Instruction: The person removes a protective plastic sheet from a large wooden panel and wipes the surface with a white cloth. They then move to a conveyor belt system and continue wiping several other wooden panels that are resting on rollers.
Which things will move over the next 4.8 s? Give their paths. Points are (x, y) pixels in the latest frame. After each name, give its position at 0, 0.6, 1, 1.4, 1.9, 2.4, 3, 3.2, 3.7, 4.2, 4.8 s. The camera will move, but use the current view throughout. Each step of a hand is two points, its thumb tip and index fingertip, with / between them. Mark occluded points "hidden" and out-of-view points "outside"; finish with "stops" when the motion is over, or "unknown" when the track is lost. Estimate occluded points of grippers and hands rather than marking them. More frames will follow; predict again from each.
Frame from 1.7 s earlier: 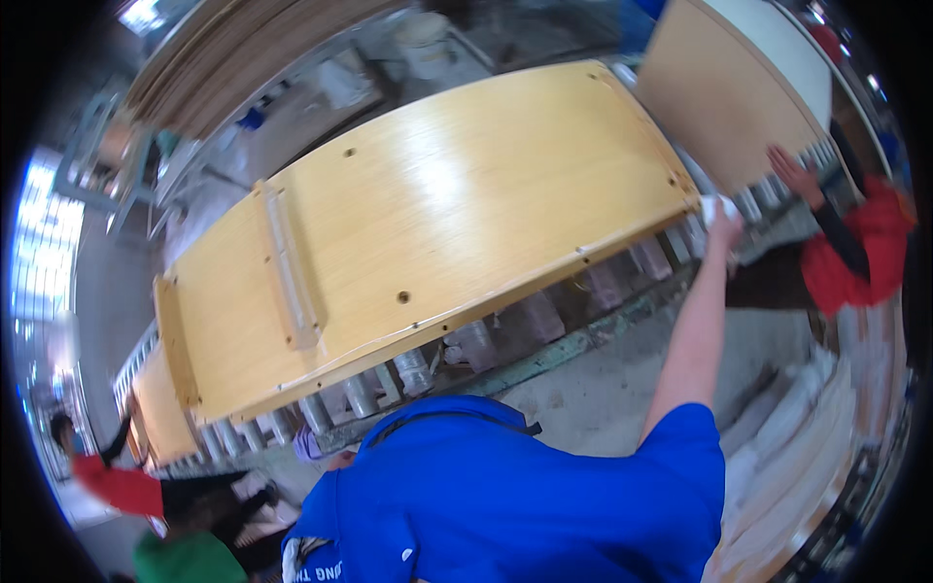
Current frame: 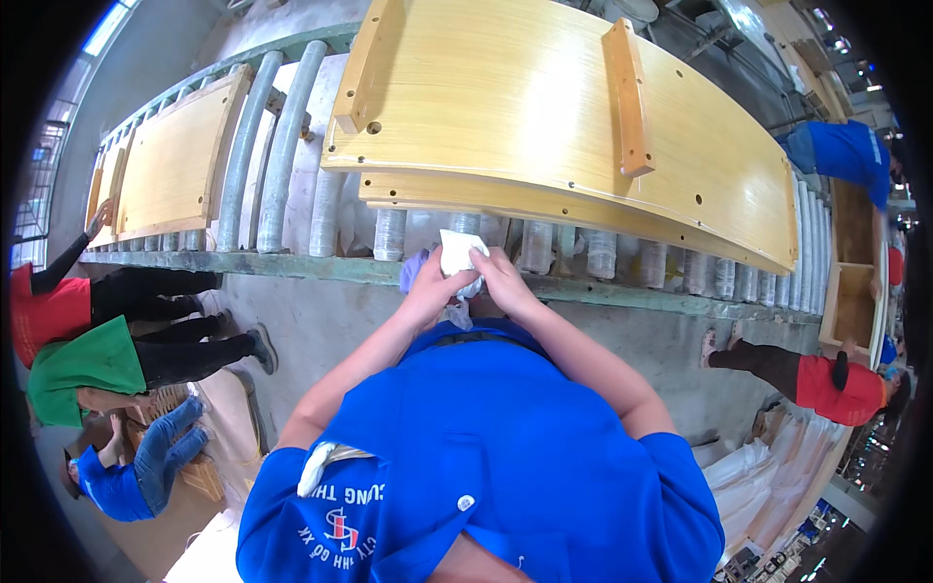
white plastic glue bag: (462, 255) (455, 194) (452, 182) (456, 186) (440, 172) (432, 168) (426, 169) (428, 163) (414, 167) (406, 162) (422, 166)
long wooden panel with cross battens: (598, 124) (598, 124) (598, 124) (593, 107) (649, 127) (714, 159) (752, 185) (763, 184) (788, 206) (814, 227) (814, 227)
left hand: (476, 270)/(468, 246) (456, 203)/(452, 181) (452, 181)/(445, 148) (459, 182)/(457, 159) (436, 177)/(436, 153) (425, 173)/(429, 149) (426, 171)/(421, 147) (425, 165)/(422, 143) (409, 154)/(401, 137) (402, 143)/(388, 132) (413, 170)/(402, 164)
right hand: (470, 251)/(466, 247) (588, 140)/(582, 136) (510, 135)/(503, 128) (342, 96)/(351, 92) (465, 78)/(476, 75) (658, 128)/(669, 110) (751, 199)/(761, 188) (760, 202)/(764, 202) (793, 225)/(796, 231) (797, 243)/(805, 244) (700, 207)/(696, 198)

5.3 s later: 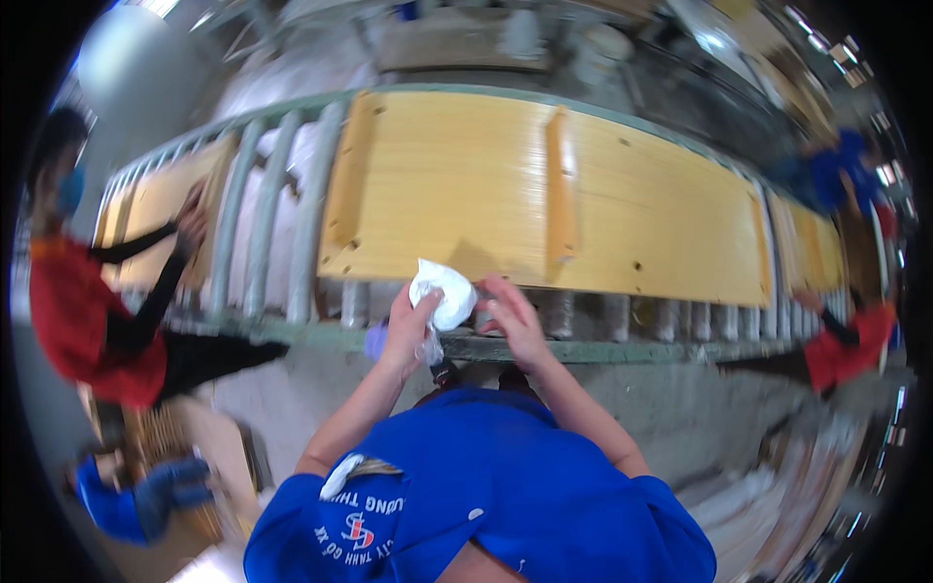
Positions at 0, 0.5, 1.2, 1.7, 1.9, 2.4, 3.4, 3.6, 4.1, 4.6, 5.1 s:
white plastic glue bag: (445, 294) (634, 383) (710, 524) (717, 552) (714, 559) (732, 570) (710, 566) (714, 564) (715, 564) (714, 568) outside
flat wooden panel with drilled holes: hidden outside outside outside outside outside outside outside outside outside (669, 573)
left hand: (438, 291)/(438, 278) (622, 403)/(633, 381) (635, 412)/(635, 405) (748, 408)/(745, 402) (778, 433)/(776, 430) (754, 469)/(753, 462) (746, 566)/(749, 562) (747, 568)/(751, 561) (747, 557)/(751, 550) (751, 539)/(747, 533) (756, 516)/(754, 506)
right hand: (493, 301)/(489, 278) (645, 390)/(627, 374) (710, 529)/(719, 518) (713, 564)/(726, 552) (710, 570)/(722, 559) (730, 576)/(735, 572) (702, 574)/(711, 567) (705, 572)/(714, 564) (707, 572)/(717, 564) (706, 576)/(713, 572) outside

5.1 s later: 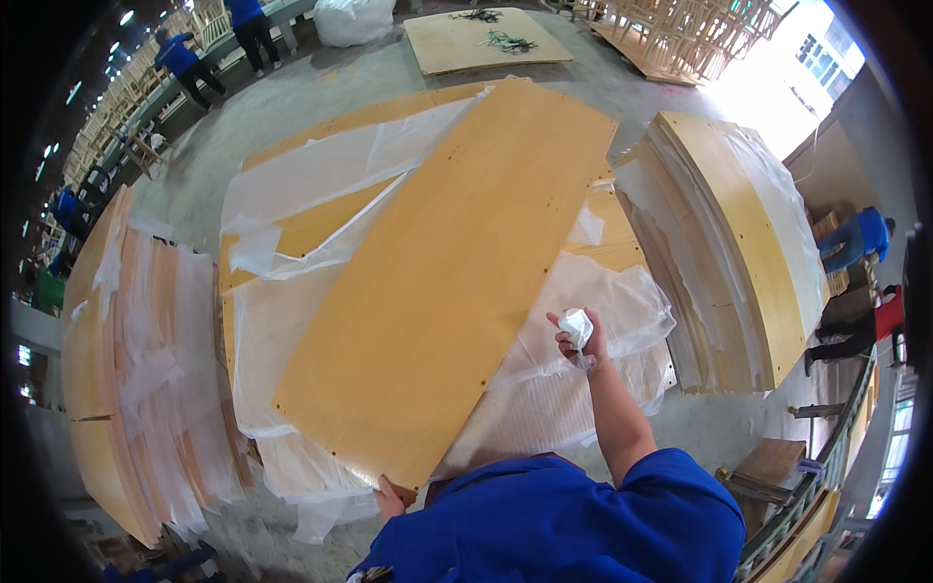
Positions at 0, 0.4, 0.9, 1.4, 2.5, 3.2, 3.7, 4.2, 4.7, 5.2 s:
white plastic glue bag: (577, 326) (587, 343) (525, 418) (472, 380) (235, 344) (237, 341) (245, 367) (258, 399) (259, 400) (277, 444)
flat wooden panel with drilled holes: (452, 277) (443, 291) (439, 321) (387, 335) stops
left hand: (378, 472)/(375, 475) (325, 477)/(335, 477) (267, 456)/(270, 454) (321, 489)/(323, 488) (396, 555)/(405, 554) (393, 545)/(400, 542) (393, 543)/(401, 541) (400, 538)/(405, 536) stops
right hand: (588, 305)/(565, 310) (600, 323)/(577, 324) (535, 393)/(507, 399) (478, 360)/(455, 362) (226, 348)/(227, 330) (228, 345)/(232, 330) (238, 372)/(240, 359) (252, 403)/(253, 392) (253, 405)/(255, 394) (273, 450)/(270, 437)

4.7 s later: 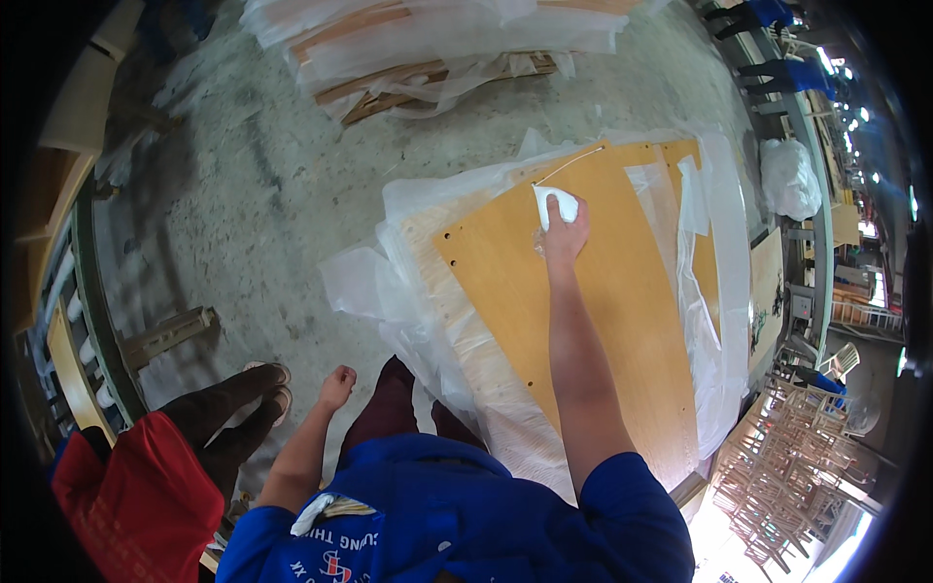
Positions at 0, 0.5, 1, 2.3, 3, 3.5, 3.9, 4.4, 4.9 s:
white plastic glue bag: (557, 206) (501, 237) (477, 250) (484, 279) (535, 368) (543, 386) (542, 390) (564, 434) (577, 466)
left hand: (354, 370)/(355, 371) (357, 368)/(356, 370) (359, 371)/(359, 372) (364, 367)/(360, 367) (383, 381)/(377, 379) (391, 388)/(384, 385) (391, 385)/(383, 382) (410, 387)/(403, 383) (443, 396)/(442, 388)
right hand: (551, 196)/(560, 195) (492, 230)/(507, 222) (468, 246)/(480, 237) (475, 277)/(486, 268) (526, 366)/(537, 357) (536, 384)/(545, 377) (536, 388)/(545, 381) (558, 430)/(568, 425) (575, 461)/(583, 460)

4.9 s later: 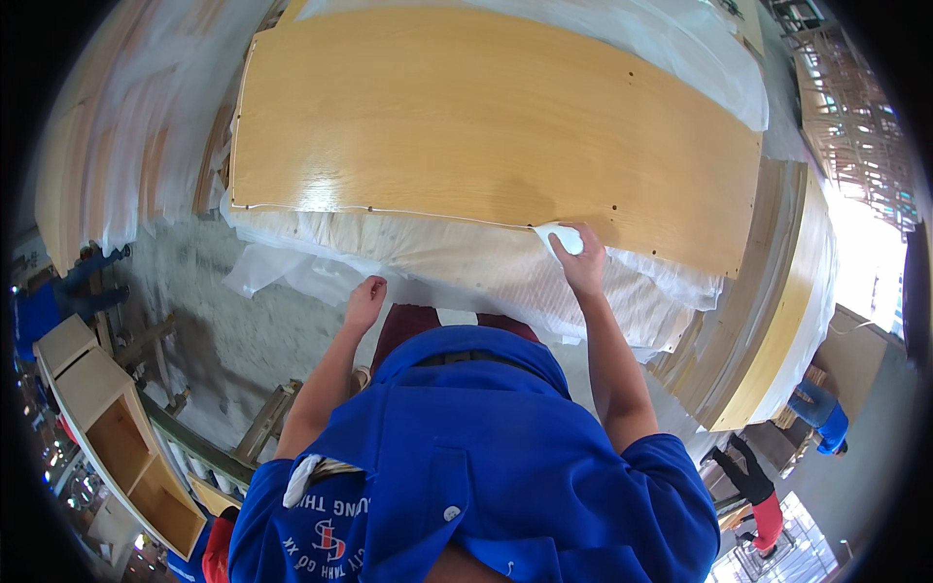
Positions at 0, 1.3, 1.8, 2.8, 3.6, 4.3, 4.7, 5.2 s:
white plastic glue bag: (561, 239) (664, 269) (664, 267) (729, 291) (742, 290) (773, 162) (767, 153) (769, 167)
left hand: (385, 283)/(384, 278) (502, 236)/(509, 205) (523, 233)/(541, 188) (504, 236)/(534, 184) (517, 173)/(492, 126) (512, 182)/(485, 125) stops
right hand: (552, 236)/(563, 227) (659, 263)/(668, 258) (660, 262)/(668, 259) (731, 282)/(732, 285) (753, 287)/(749, 284) (773, 153)/(775, 158) (766, 144)/(772, 151) (767, 160)/(772, 166)

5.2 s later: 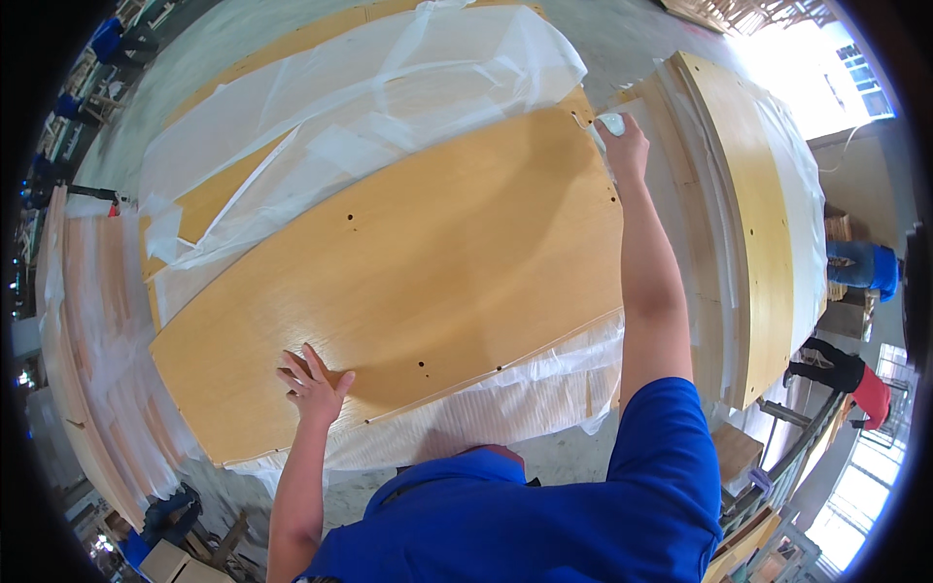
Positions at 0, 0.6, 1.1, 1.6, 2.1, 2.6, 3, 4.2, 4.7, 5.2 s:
white plastic glue bag: (608, 125) (639, 198) (638, 201) (660, 267) (663, 286) (648, 278) (404, 212) (392, 247) (439, 340) (447, 351)
left hand: (351, 376)/(303, 346) (349, 370)/(301, 341) (349, 368)/(301, 341) (346, 365)/(299, 336) (346, 364)/(299, 335) (308, 374)/(265, 356) (313, 391)/(265, 381) stops
right hand: (596, 121)/(614, 117) (629, 192)/(643, 188) (627, 197)/(642, 193) (651, 261)/(662, 260) (654, 282)/(665, 281) (650, 269)/(642, 263) (388, 205)/(401, 194) (377, 252)/(395, 234) (426, 345)/(438, 329) (432, 358)/(445, 343)

